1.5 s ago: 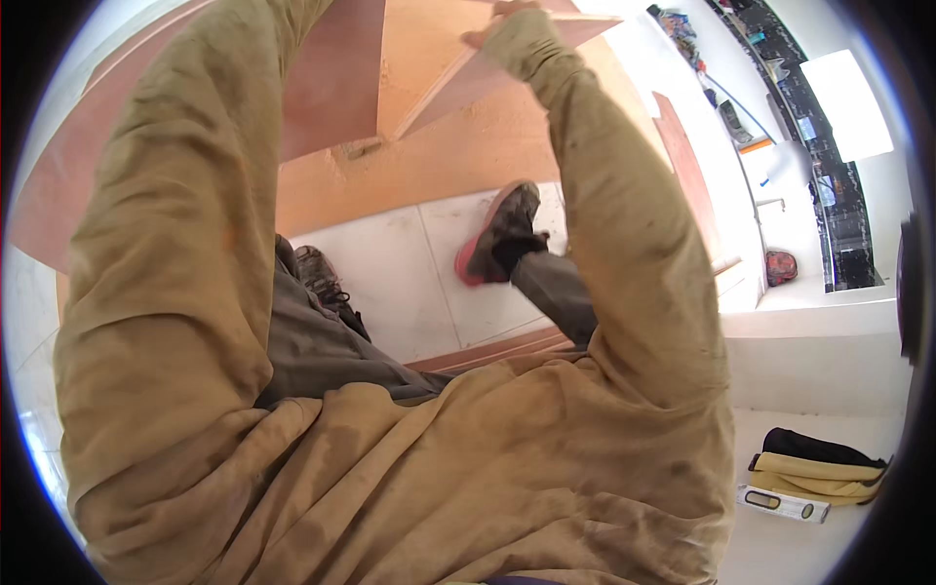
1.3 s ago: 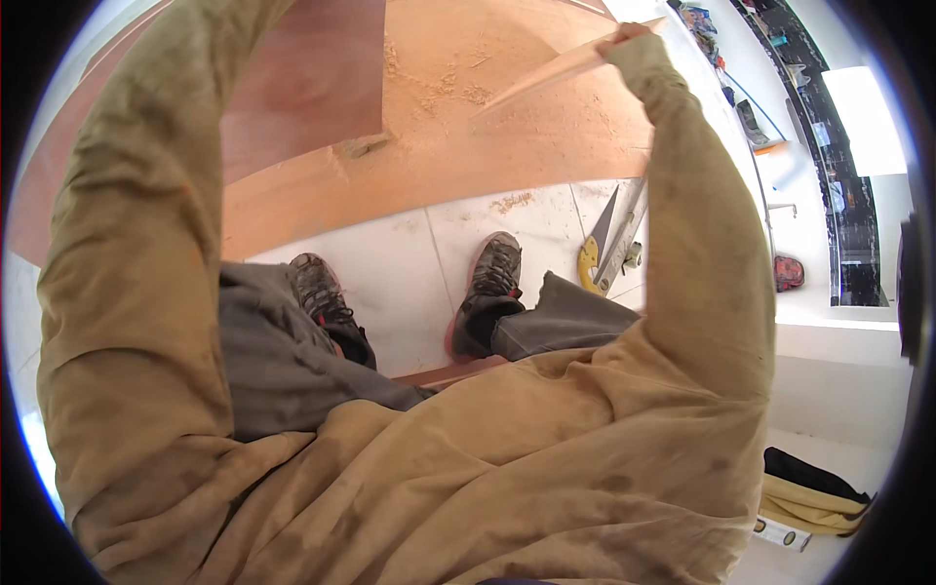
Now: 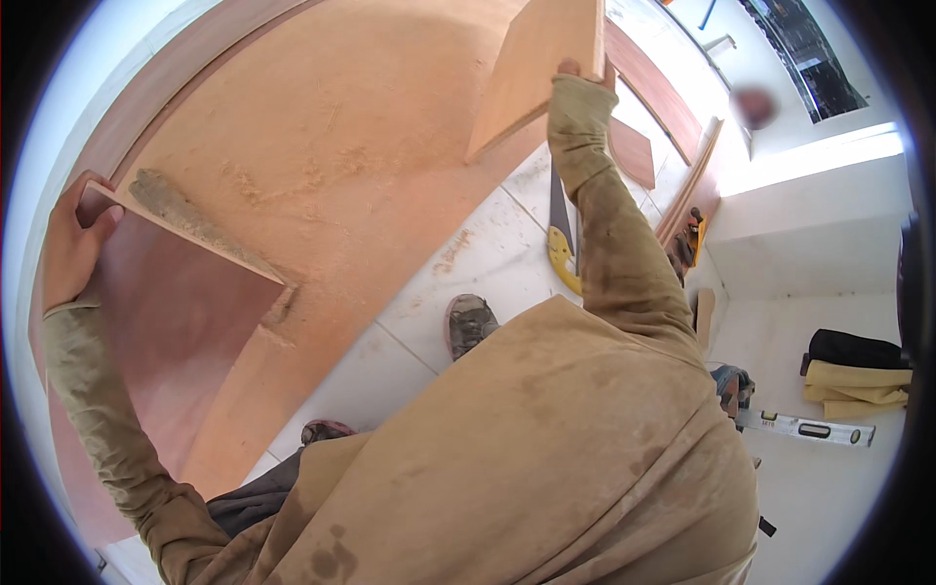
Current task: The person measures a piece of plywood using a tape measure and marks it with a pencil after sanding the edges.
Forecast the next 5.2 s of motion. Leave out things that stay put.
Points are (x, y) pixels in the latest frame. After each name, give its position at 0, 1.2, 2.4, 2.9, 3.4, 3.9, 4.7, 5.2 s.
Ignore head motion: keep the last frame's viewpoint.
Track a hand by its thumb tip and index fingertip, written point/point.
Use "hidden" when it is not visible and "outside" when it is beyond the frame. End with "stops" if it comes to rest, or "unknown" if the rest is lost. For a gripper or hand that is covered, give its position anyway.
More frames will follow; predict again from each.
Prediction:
long plywood panel: (154, 344) (143, 360) (184, 374) (174, 373) (144, 415) (174, 442) (155, 418) (173, 376)
small square plywood piece: (538, 66) (441, 72) (444, 80) stops
left hand: (105, 215)/(99, 197) (103, 232)/(97, 217) (105, 219)/(98, 215) (110, 189)/(99, 172) (85, 268)/(67, 236) (143, 371)/(104, 300) (129, 365)/(104, 323) (238, 355)/(241, 286)
right hand: (565, 59)/(586, 48) (439, 116)/(448, 121) (635, 223)/(635, 226) (561, 202)/(564, 200) (592, 81)/(588, 67) (354, 221)/(323, 189) (237, 281)/(232, 259) (221, 217)/(206, 199)

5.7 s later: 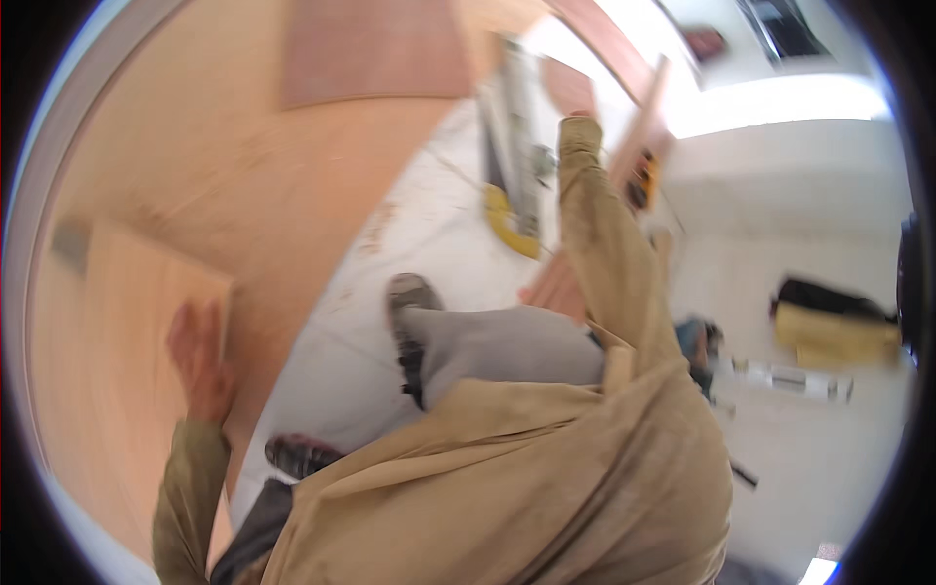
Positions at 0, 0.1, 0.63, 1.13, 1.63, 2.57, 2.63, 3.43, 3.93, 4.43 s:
long plywood panel: (139, 380) (132, 358) (147, 365) (151, 382) (144, 360) (167, 381) stops
yellow hand plane: (642, 178) (642, 178) (642, 178) (639, 175) (630, 175) (601, 146) (594, 134) (464, 100) (453, 124) (571, 134)
left hand: (217, 360)/(207, 307) (213, 350)/(211, 293) (246, 346)/(241, 298) (182, 321)/(167, 291) (162, 343)/(154, 321) (144, 361)/(136, 340) (146, 362)/(138, 341) unknown
right hand: (576, 112)/(572, 113) (611, 158)/(608, 159) (566, 176)/(565, 178) (363, 182)/(365, 183) (646, 173)/(649, 181) (607, 130)/(599, 118) (597, 129)/(590, 124) (446, 138)/(443, 130) (451, 178)/(455, 175) (535, 146)/(540, 141)

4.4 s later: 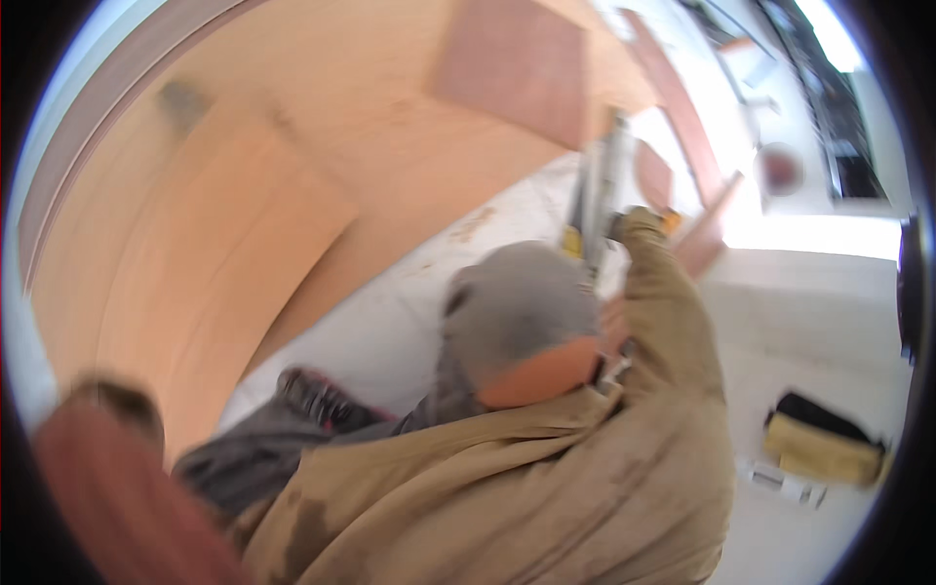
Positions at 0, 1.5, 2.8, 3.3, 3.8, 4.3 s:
yellow hand plane: (651, 222) (354, 222) (230, 102) (229, 92) (325, 163) (309, 148)
right hand: (621, 218)/(626, 216) (378, 251)/(396, 260) (258, 145)/(271, 150) (259, 117)/(271, 127) (370, 199)/(386, 215) (344, 176)/(357, 186)

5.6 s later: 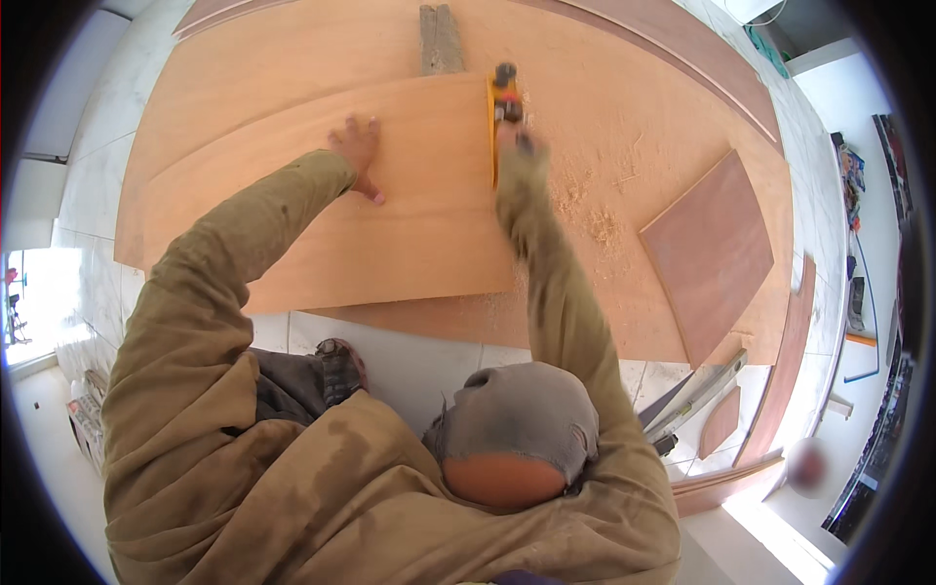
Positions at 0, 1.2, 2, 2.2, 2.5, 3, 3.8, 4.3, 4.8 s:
long plywood panel: (344, 205) (323, 203) (230, 175) (210, 183) (158, 268) (172, 215) (189, 159) (214, 174) (193, 191)
yellow hand plane: (503, 114) (689, 174) (653, 37) (640, 13) outside outside outside (634, 9) (592, 2)
left hand: (377, 203)/(378, 118) (436, 282)/(499, 244) (331, 2)/outside (426, 1)/outside outside outside outside outside (459, 6)/outside
right hand: (507, 134)/(509, 150) (722, 124)/(716, 141) (704, 7)/(686, 21) outside unknown

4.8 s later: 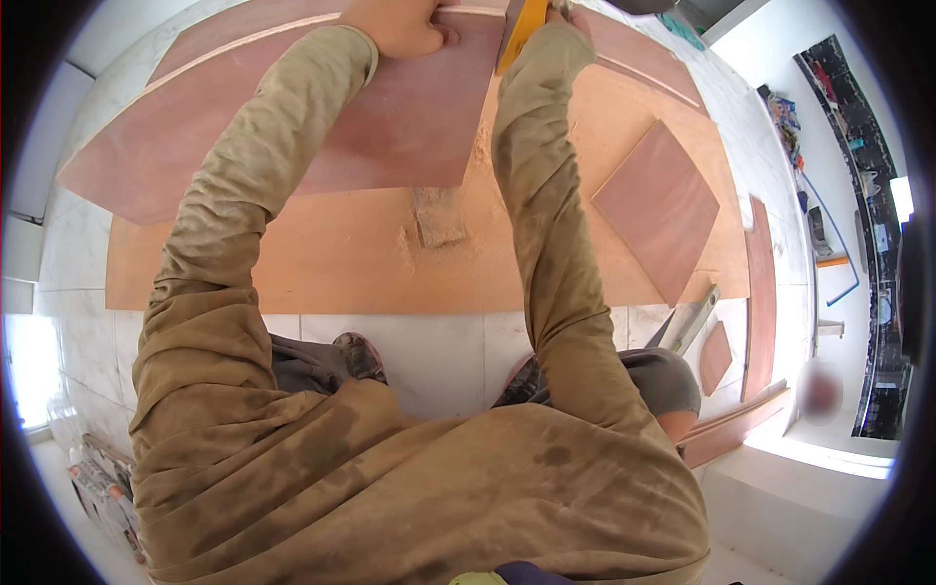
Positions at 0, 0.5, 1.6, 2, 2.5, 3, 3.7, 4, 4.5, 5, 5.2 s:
long plywood panel: (307, 124) (315, 125) (310, 128) (313, 128) (311, 127) (322, 127) (329, 117) (330, 128) (329, 125) (342, 116) (353, 103)
yellow hand plane: (524, 26) (504, 36) (520, 75) (509, 89) (483, 138) (507, 91) (480, 132) (477, 108) (479, 120) (483, 131) (489, 121)
left hand: (450, 37)/(436, 21) (454, 30)/(436, 17) (454, 34)/(431, 20) (453, 35)/(434, 19) (443, 34)/(425, 19) (449, 13)/outside (439, 22)/outside (434, 22)/outside (433, 20)/outside (441, 21)/outside (430, 18)/outside
right hand: (539, 23)/(533, 15) (546, 15)/(549, 11) (526, 72)/(520, 68) (517, 85)/(510, 77) (509, 99)/(497, 96) (519, 77)/(512, 69) (495, 115)/(489, 116) (500, 87)/(492, 84) (496, 105)/(487, 104) (496, 122)/(489, 121) (498, 117)/(491, 117)

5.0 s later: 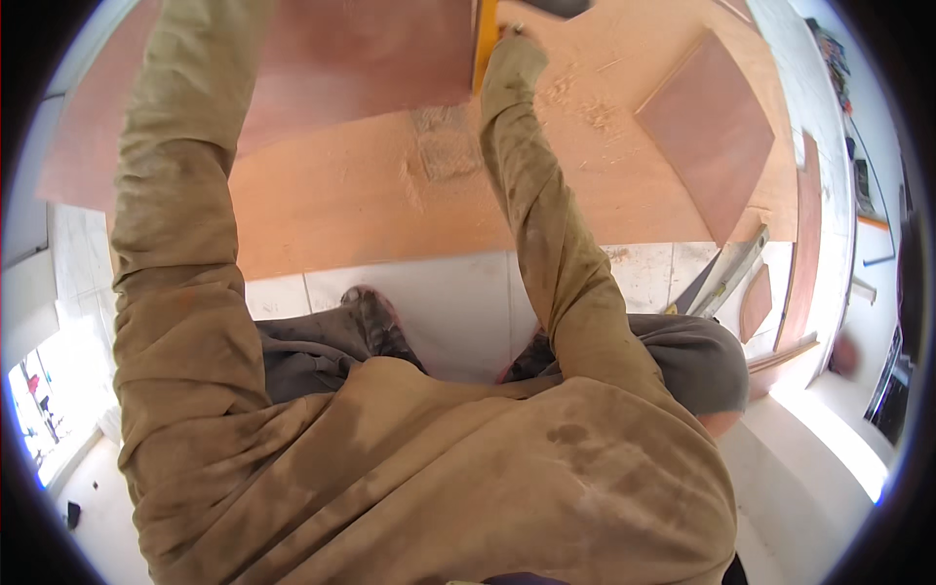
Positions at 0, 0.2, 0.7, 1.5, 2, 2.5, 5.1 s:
long plywood panel: (278, 66) (280, 50) (257, 64) (256, 93) (257, 104) (254, 95) (335, 166)
yellow hand plane: (484, 35) (491, 21) outside (489, 36) (481, 37) (480, 40) (501, 79)
left hand: outside outside outside outside outside outside (296, 77)/(291, 70)
right hand: (500, 22)/(490, 22) (502, 16)/(492, 17) outside (499, 21)/(490, 28) (507, 17)/(494, 21) (488, 19)/(494, 23) (515, 71)/(511, 82)

